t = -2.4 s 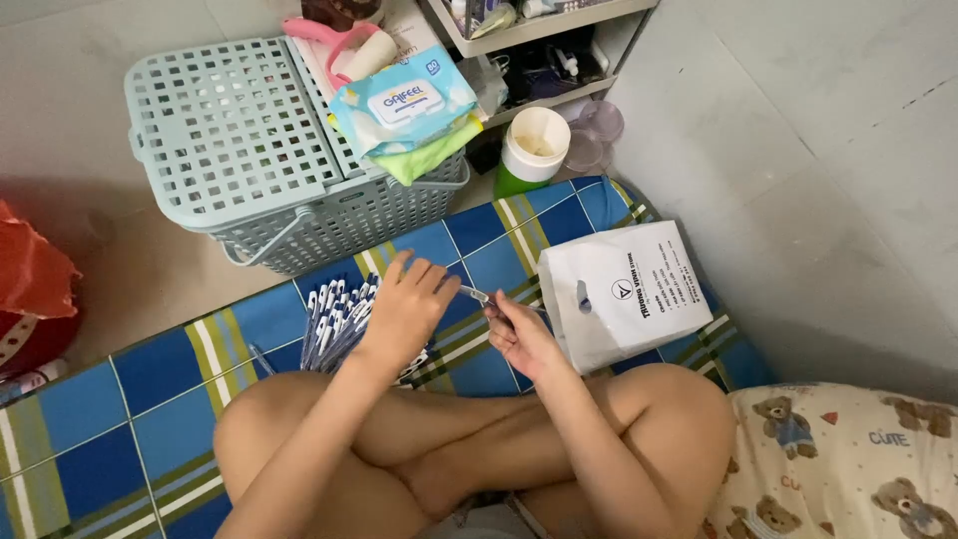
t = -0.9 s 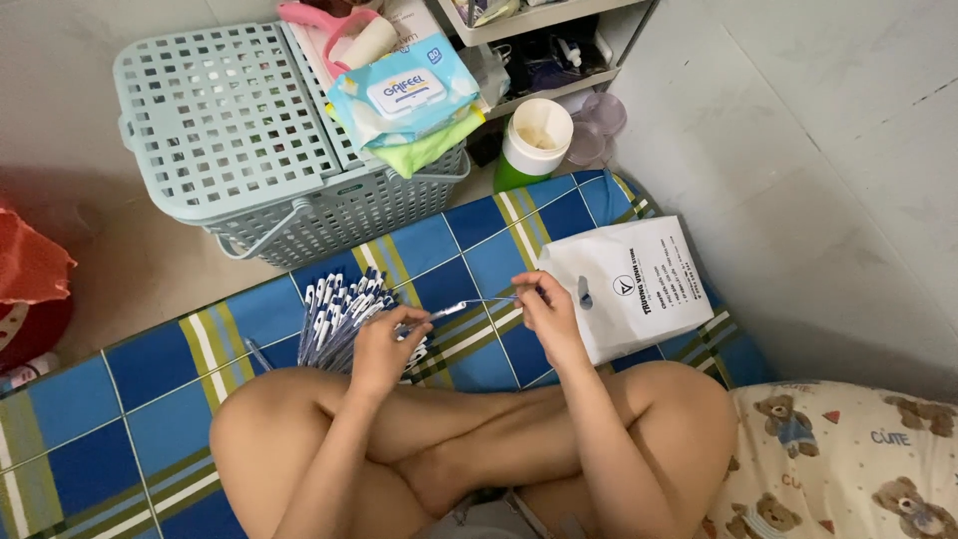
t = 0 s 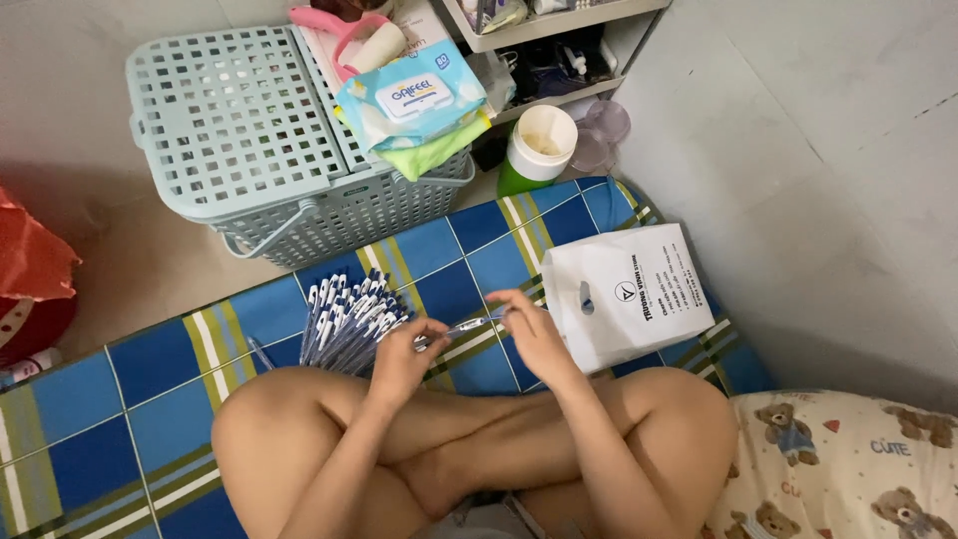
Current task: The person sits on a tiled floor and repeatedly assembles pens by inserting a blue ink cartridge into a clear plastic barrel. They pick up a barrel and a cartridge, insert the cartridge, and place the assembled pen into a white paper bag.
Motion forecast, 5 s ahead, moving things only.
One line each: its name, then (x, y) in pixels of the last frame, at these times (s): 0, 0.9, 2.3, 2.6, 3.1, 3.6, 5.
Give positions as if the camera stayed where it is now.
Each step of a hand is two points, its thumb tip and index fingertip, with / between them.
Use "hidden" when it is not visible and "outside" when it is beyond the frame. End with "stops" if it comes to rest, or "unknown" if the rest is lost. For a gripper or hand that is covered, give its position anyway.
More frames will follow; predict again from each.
blue pen with white clip: hidden hidden (432, 332) (434, 337) (461, 335) (457, 324) (432, 329)
left hand: (445, 341)/(448, 332) (452, 343)/(456, 334) (430, 321)/(437, 335) (439, 327)/(449, 324) (447, 339)/(461, 345) (449, 326)/(455, 318) (440, 327)/(442, 316)
right hand: (515, 311)/(486, 298) (502, 301)/(492, 297) (435, 355)/(436, 357) (435, 364)/(431, 356) (493, 290)/(484, 292) (485, 323)/(469, 312) (520, 287)/(508, 300)

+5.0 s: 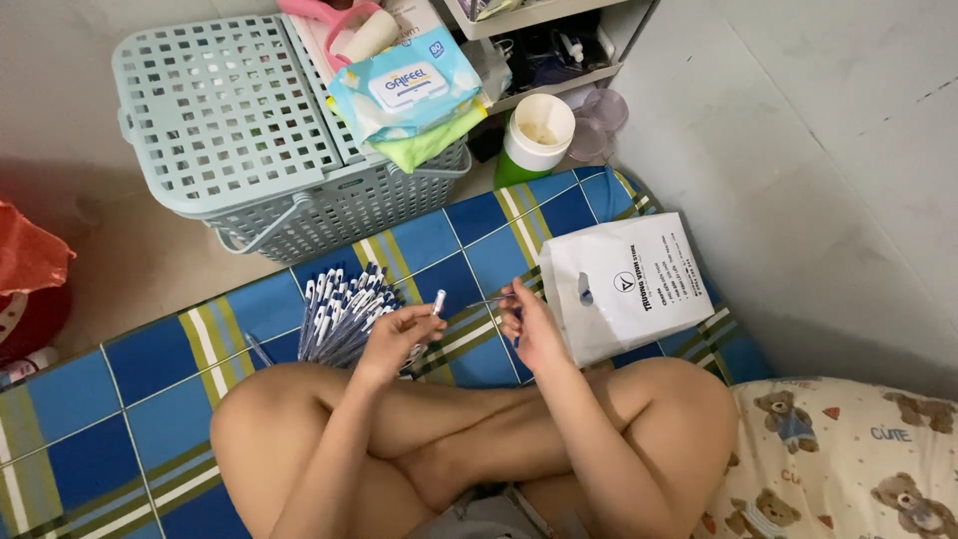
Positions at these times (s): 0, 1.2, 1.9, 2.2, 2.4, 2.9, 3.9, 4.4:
blue pen with white clip: (430, 322) (462, 339) (474, 347) (461, 329) (453, 332) hidden hidden hidden
left hand: (437, 320)/(439, 309) (469, 346)/(472, 334) (476, 351)/(482, 336) (458, 341)/(467, 325) (455, 340)/(462, 325) (378, 324)/(381, 318) (450, 327)/(453, 312) (498, 336)/(500, 315)
right hand: (517, 279)/(505, 292) (499, 289)/(490, 268) (498, 291)/(488, 284) (488, 300)/(472, 286) (481, 314)/(472, 303) (499, 287)/(514, 277) (588, 298)/(581, 292) (571, 315)/(564, 312)

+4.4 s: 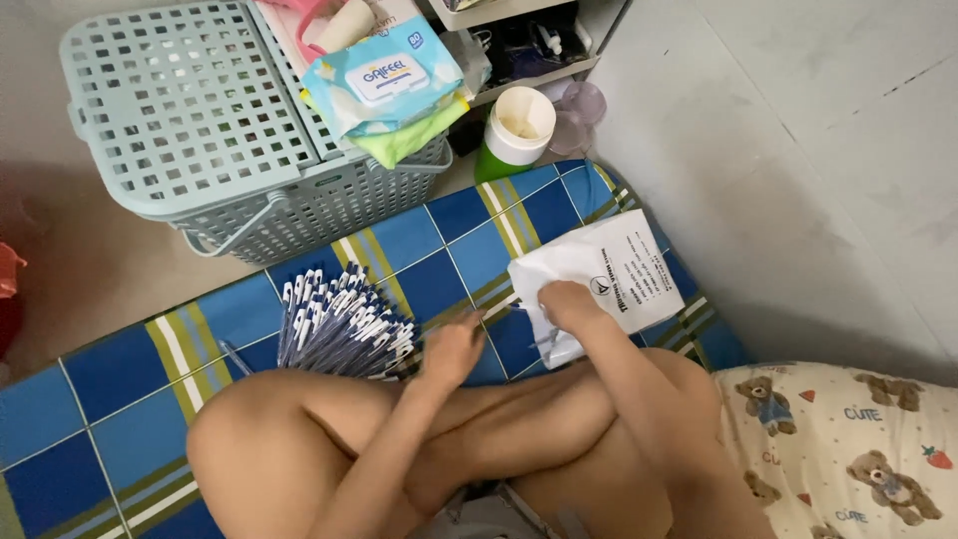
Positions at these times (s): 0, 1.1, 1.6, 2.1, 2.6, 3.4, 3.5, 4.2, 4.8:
blue pen with white clip: hidden hidden hidden hidden (495, 302) (445, 330) (451, 317) (443, 301) (422, 310)
left hand: (482, 335)/(483, 314) (557, 324)/(558, 313) (562, 324)/(562, 307) (476, 309)/(479, 297) (455, 324)/(463, 296) (446, 330)/(448, 327) (451, 326)/(450, 323) (437, 308)/(436, 303) (417, 319)/(437, 324)
right hand: (553, 312)/(545, 309) (603, 326)/(595, 325) (582, 287)/(583, 290) (578, 302)/(588, 307) (509, 300)/(512, 304) (533, 283)/(523, 281) (513, 291)/(500, 291) (532, 274)/(518, 285) (514, 283)/(507, 296)

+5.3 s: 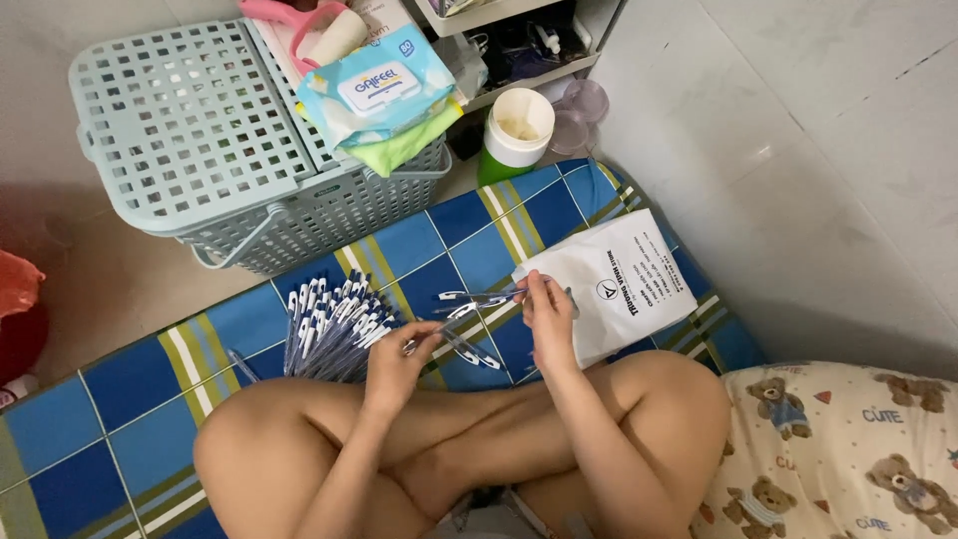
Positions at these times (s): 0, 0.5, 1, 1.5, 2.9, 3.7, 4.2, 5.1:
blue pen with white clip: (457, 347) (457, 347) (457, 347) (457, 347) (449, 330) (464, 310) (417, 302) (423, 330)
left hand: (440, 337)/(442, 325) (444, 342)/(450, 330) (447, 343)/(450, 332) (447, 344)/(449, 334) (449, 339)/(450, 327) (461, 318)/(456, 311) (418, 307)/(427, 283) (430, 332)/(437, 313)
right hand: (535, 269)/(519, 287) (499, 296)/(477, 293) (509, 287)/(495, 282) (483, 303)/(474, 295) (474, 302)/(469, 309) (476, 299)/(458, 318) (514, 277)/(500, 289) (518, 275)/(504, 293)

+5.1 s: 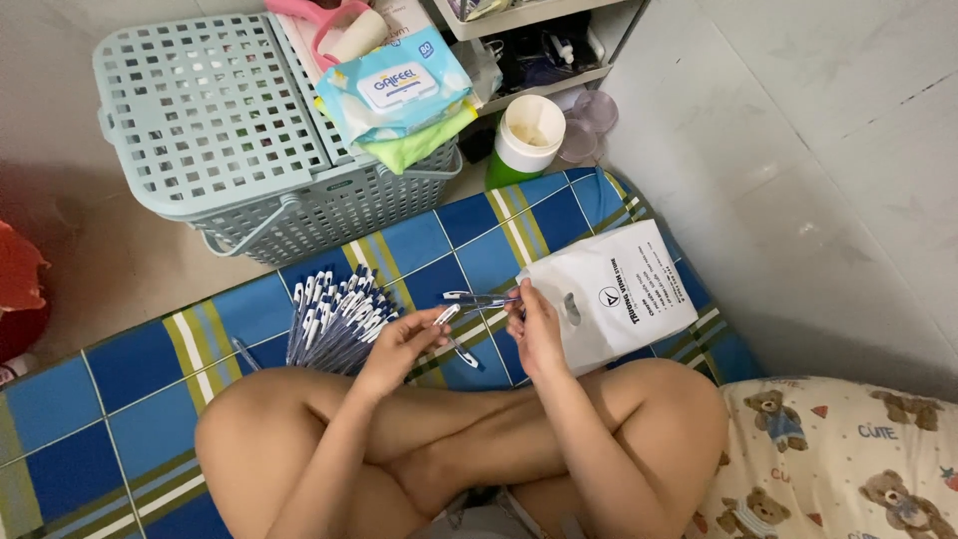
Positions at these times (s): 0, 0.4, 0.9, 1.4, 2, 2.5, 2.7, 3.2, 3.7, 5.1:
blue pen with white clip: (431, 328) (439, 331) (449, 331) (458, 329) (451, 340) (312, 313) hidden hidden hidden hidden
blue pen with white clip: (458, 350) (458, 350) (458, 350) (458, 350) (458, 350) (446, 344) (447, 335) (447, 344) (442, 331) (409, 340)
left hand: (437, 330)/(445, 312) (439, 335)/(451, 316) (446, 338)/(458, 321) (448, 339)/(459, 322) (449, 343)/(464, 331) (343, 323)/(349, 318) (366, 308)/(370, 288) (467, 346)/(463, 334) (459, 331)/(462, 321) (415, 322)/(430, 304)
right hand: (526, 278)/(512, 296) (526, 273)/(511, 293) (494, 291)/(475, 292) (499, 294)/(483, 289) (457, 314)/(478, 350) (472, 367)/(483, 360) (472, 356)/(483, 350) (477, 319)/(475, 316) (514, 306)/(501, 300) (504, 293)/(498, 310)

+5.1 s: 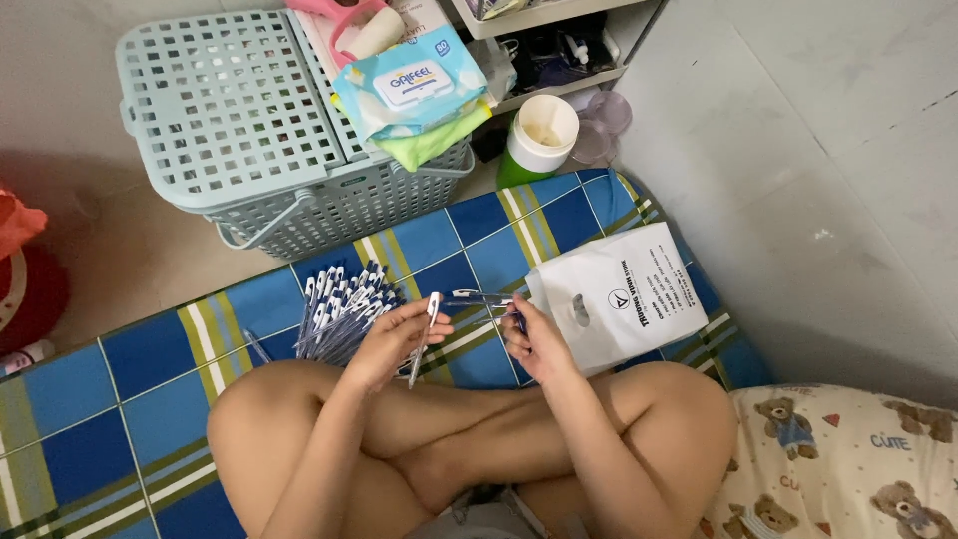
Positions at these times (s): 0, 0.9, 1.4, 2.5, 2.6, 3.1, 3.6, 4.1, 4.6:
blue pen with white clip: (424, 337) (451, 333) (465, 337) (370, 315) (364, 310) hidden hidden hidden hidden
blue pen with white clip: (479, 302) (479, 302) (479, 302) (479, 302) (478, 305) (471, 321) (454, 323) (453, 327) (452, 332)
left hand: (427, 319)/(441, 301) (456, 339)/(464, 317) (468, 349)/(473, 325) (377, 330)/(390, 318) (374, 328)/(381, 313) (453, 341)/(466, 312) (458, 334)/(459, 326) stops
right hand: (515, 293)/(509, 309) (491, 308)/(472, 307) (499, 299)/(485, 295) (501, 312)/(502, 307) (503, 317)/(505, 311) (484, 329)/(484, 320) (487, 293)/(479, 292) (528, 276)/(515, 274) (541, 270)/(530, 269)

